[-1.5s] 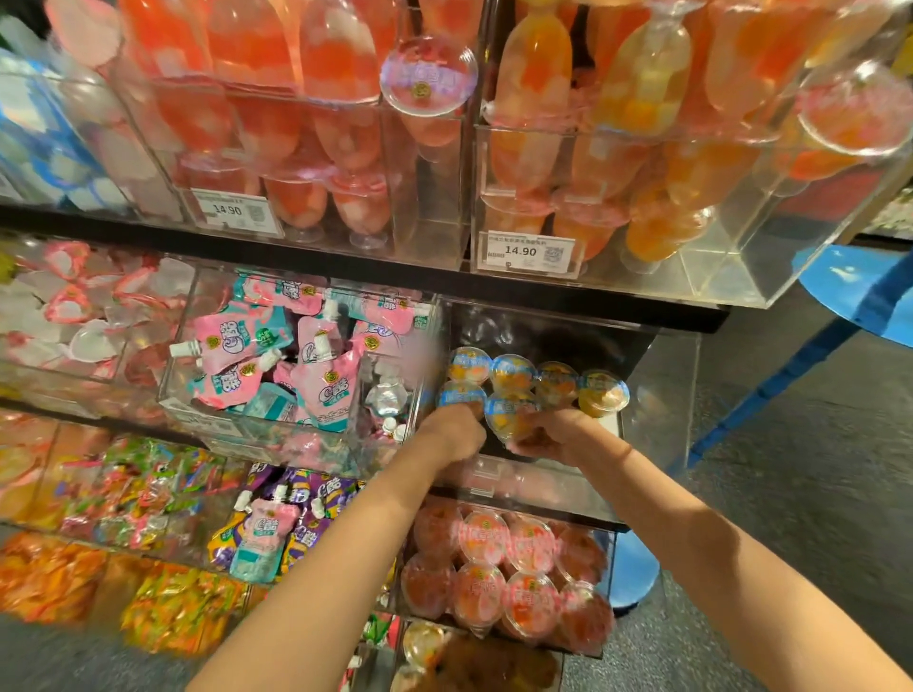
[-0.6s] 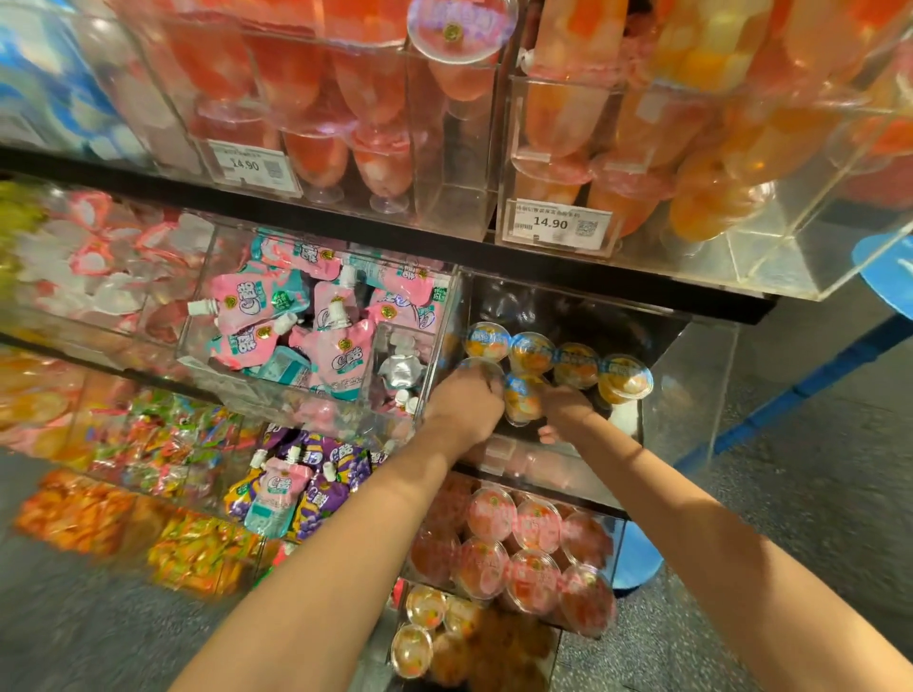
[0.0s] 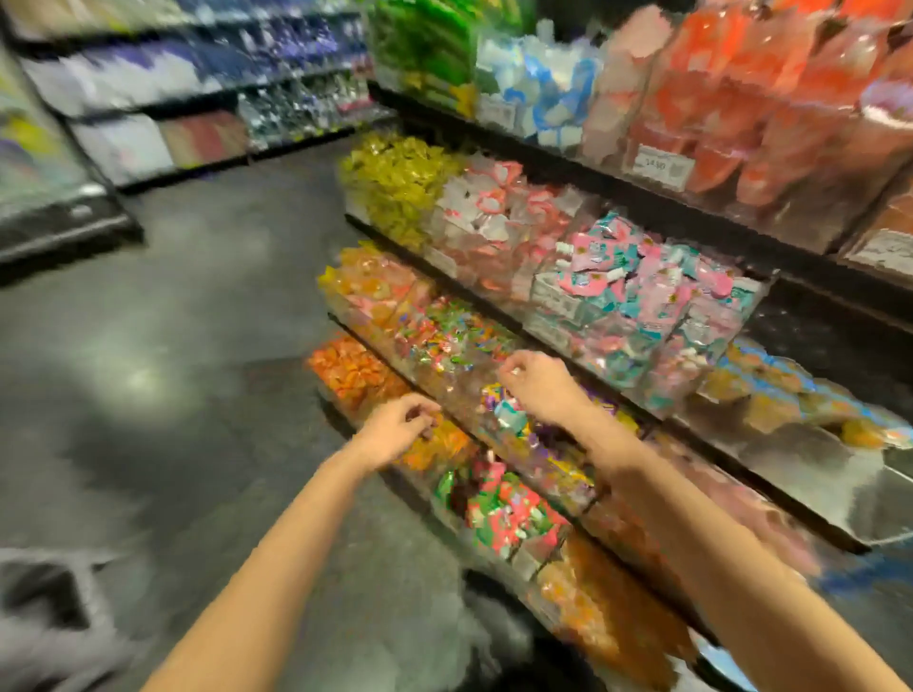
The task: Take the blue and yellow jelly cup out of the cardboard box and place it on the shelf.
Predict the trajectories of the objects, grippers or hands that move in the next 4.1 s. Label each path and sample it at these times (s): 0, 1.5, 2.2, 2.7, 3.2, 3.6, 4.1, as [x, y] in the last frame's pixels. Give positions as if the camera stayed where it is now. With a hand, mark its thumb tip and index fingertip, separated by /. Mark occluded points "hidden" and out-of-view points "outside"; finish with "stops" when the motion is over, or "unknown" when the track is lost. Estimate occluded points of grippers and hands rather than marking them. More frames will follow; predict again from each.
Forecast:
left hand: [426, 422]/[438, 416] outside outside outside outside outside outside
right hand: [506, 373]/[502, 385] outside outside outside outside outside outside

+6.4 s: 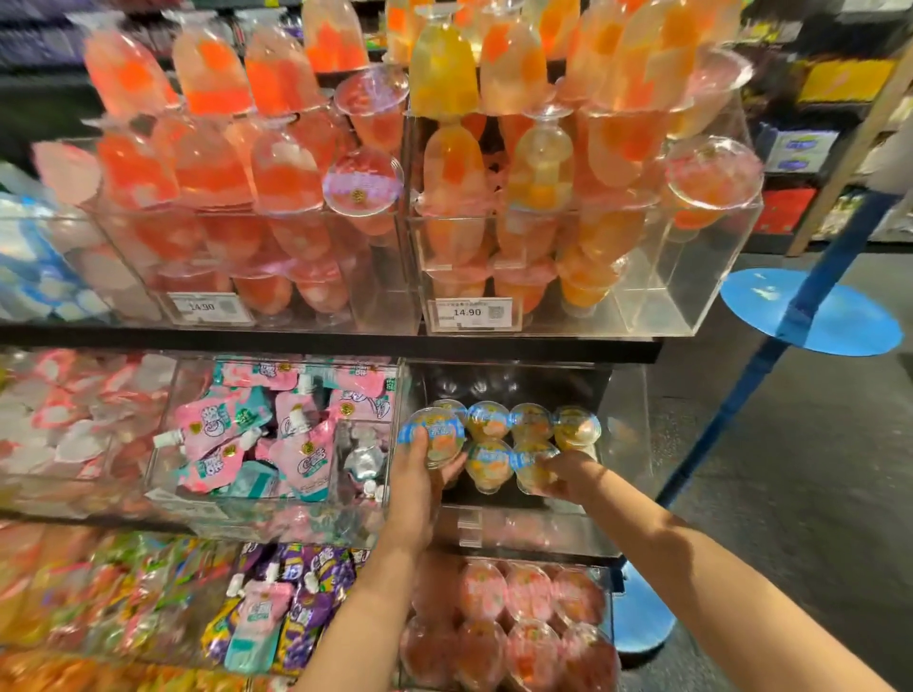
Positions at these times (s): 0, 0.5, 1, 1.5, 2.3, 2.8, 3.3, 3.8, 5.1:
blue and yellow jelly cup: [432, 437] [435, 440] [467, 451] [599, 444] [579, 470] [604, 500] hidden hidden hidden
left hand: [423, 428]/[442, 424] [431, 430]/[446, 426] [427, 431]/[485, 437] [494, 469]/[487, 456] [491, 468]/[476, 482] [432, 586]/[445, 556] unknown
right hand: [536, 460]/[539, 453] [539, 449]/[540, 458] [450, 490]/[466, 406] [594, 475]/[604, 434] [587, 481]/[582, 439] [517, 509]/[504, 497] unknown

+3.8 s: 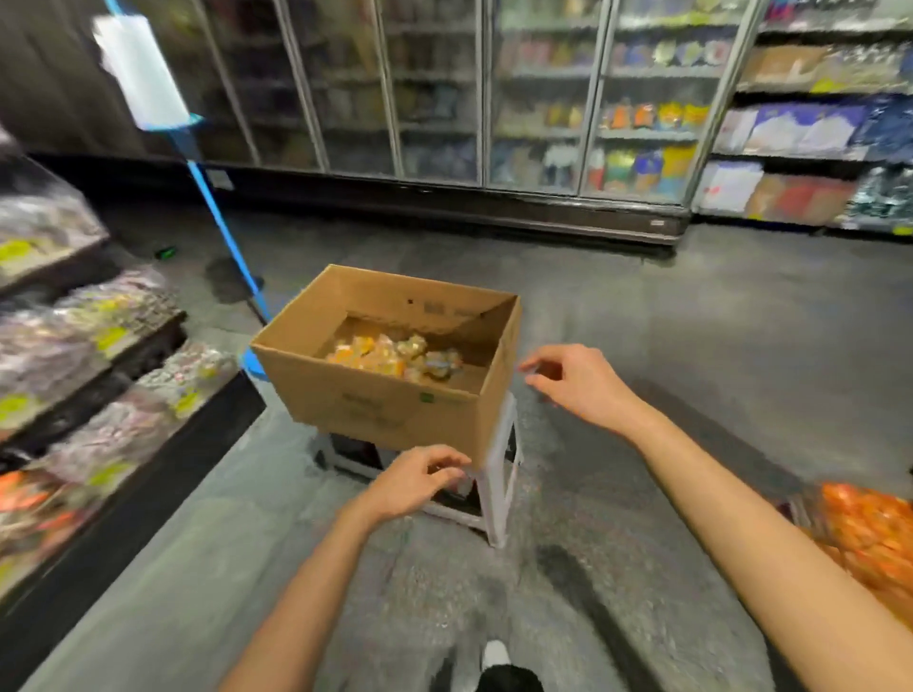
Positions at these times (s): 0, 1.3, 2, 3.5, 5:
blue and yellow jelly cup: hidden [368, 376] [331, 340] [550, 240] hidden
blue and yellow jelly cup: hidden [369, 395] [356, 375] [573, 254] hidden
left hand: [461, 469]/[470, 465] [322, 352]/[327, 346] [336, 347]/[329, 334] [550, 260]/[551, 232] unknown
right hand: [529, 377]/[518, 373] [357, 378]/[380, 373] [360, 353]/[357, 370] [541, 277]/[592, 233] unknown

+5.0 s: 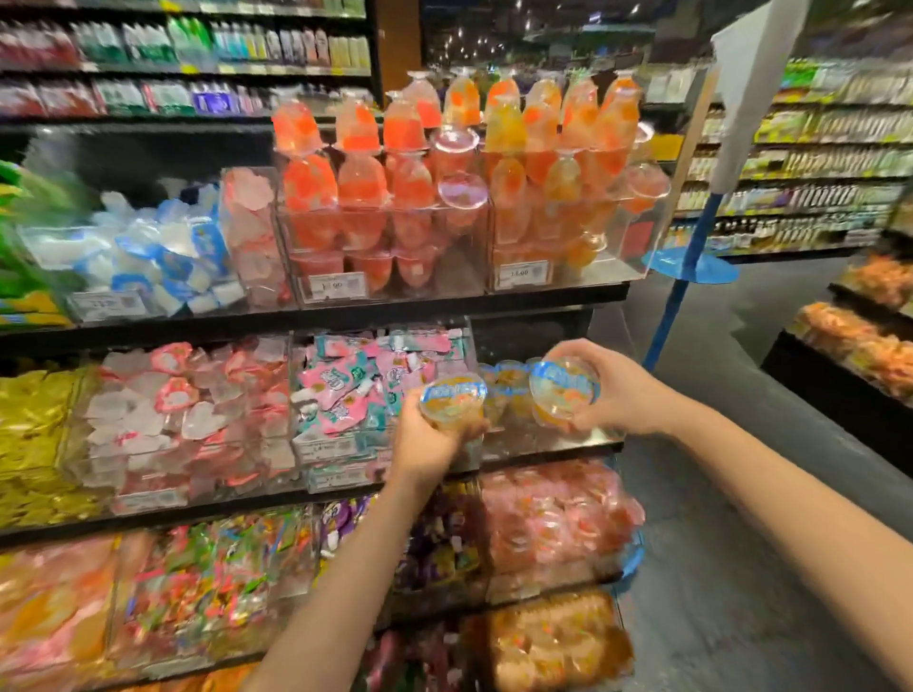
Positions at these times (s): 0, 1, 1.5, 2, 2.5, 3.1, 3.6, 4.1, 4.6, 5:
blue and yellow jelly cup: [454, 404] [446, 396] [473, 391] [525, 361] [550, 382] [522, 418] hidden hidden hidden hidden
blue and yellow jelly cup: [562, 390] [495, 401] [494, 414] [502, 409] [511, 403] [515, 403] [519, 403] hidden hidden hidden
left hand: [482, 433]/[448, 397] [476, 403]/[437, 390] [503, 401]/[460, 385] [548, 377]/[516, 352] [512, 389]/[507, 390] unknown
right hand: [563, 432]/[548, 367] [507, 413]/[487, 389] [508, 420]/[492, 407] [537, 352]/[535, 367] [548, 380]/[552, 386] [529, 420]/[530, 424] [513, 374]/[516, 389] outside unknown

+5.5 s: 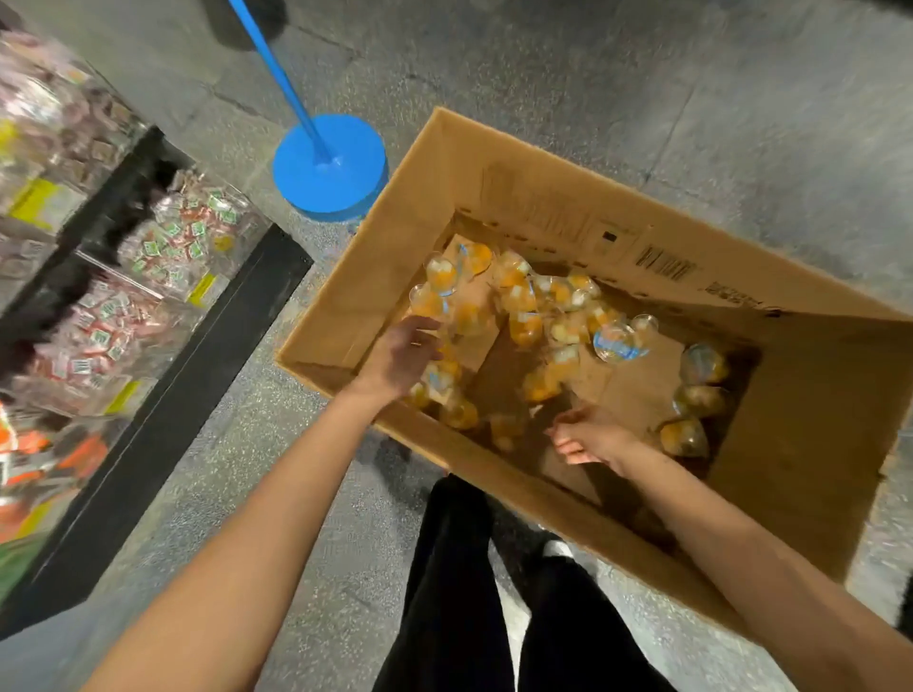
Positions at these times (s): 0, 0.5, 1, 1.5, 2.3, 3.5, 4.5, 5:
blue and yellow jelly cup: [506, 429] [505, 418] [474, 368] [459, 359] hidden hidden hidden hidden
blue and yellow jelly cup: [541, 384] [541, 384] [541, 384] [531, 385] outside hidden hidden hidden
left hand: [430, 349]/[438, 332] [458, 351]/[458, 336] [472, 402]/[480, 343] [466, 388]/[454, 320] outside unknown
right hand: [553, 442]/[557, 432] [480, 430]/[515, 424] [488, 418]/[470, 377] [510, 372]/[525, 389] outside unknown

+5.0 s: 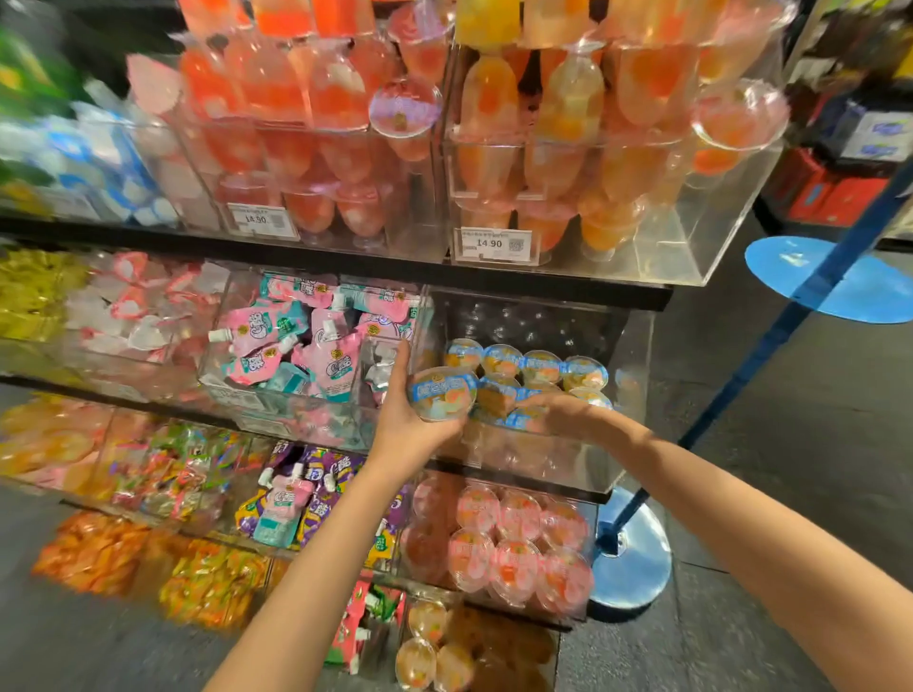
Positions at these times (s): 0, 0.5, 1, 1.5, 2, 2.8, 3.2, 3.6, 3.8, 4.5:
blue and yellow jelly cup: [442, 395] [454, 394] [541, 377] [590, 405] [582, 411] [579, 409] [570, 449] [555, 515] hidden hidden
left hand: [466, 415]/[412, 343] [475, 422]/[427, 344] [553, 411]/[514, 322] [486, 409]/[474, 418] [483, 413]/[477, 420] [487, 423]/[485, 437] [511, 402]/[506, 424] [207, 566]/[229, 532] outside unknown
right hand: [536, 424]/[523, 413] [542, 420]/[551, 415] [548, 379]/[552, 375] [607, 400]/[603, 389] [588, 432]/[586, 428] [578, 427]/[584, 422] [555, 413]/[563, 406] [226, 498]/[228, 494] outside unknown

